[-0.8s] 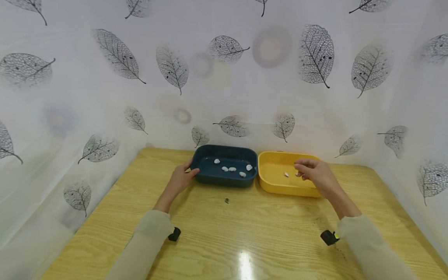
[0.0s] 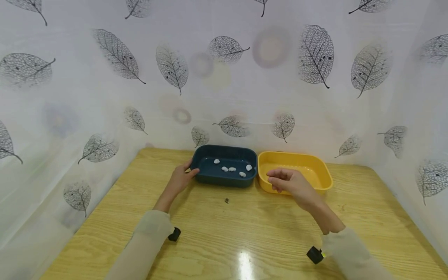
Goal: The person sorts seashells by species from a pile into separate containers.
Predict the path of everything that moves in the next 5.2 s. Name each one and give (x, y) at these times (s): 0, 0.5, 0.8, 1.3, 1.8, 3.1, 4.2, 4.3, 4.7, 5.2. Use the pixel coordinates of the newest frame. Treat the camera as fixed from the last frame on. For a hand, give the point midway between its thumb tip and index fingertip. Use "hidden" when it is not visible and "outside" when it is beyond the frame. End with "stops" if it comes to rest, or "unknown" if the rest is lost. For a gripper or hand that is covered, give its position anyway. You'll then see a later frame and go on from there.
small dark seashell: (227, 201) (227, 201) (227, 201) (227, 201) (227, 201) hidden (252, 196) (255, 193) (268, 180) (278, 171)
right hand: (268, 180) (249, 193) (242, 196) (232, 198) (228, 200) (228, 204) (251, 196) (255, 194) (267, 181) (278, 170)

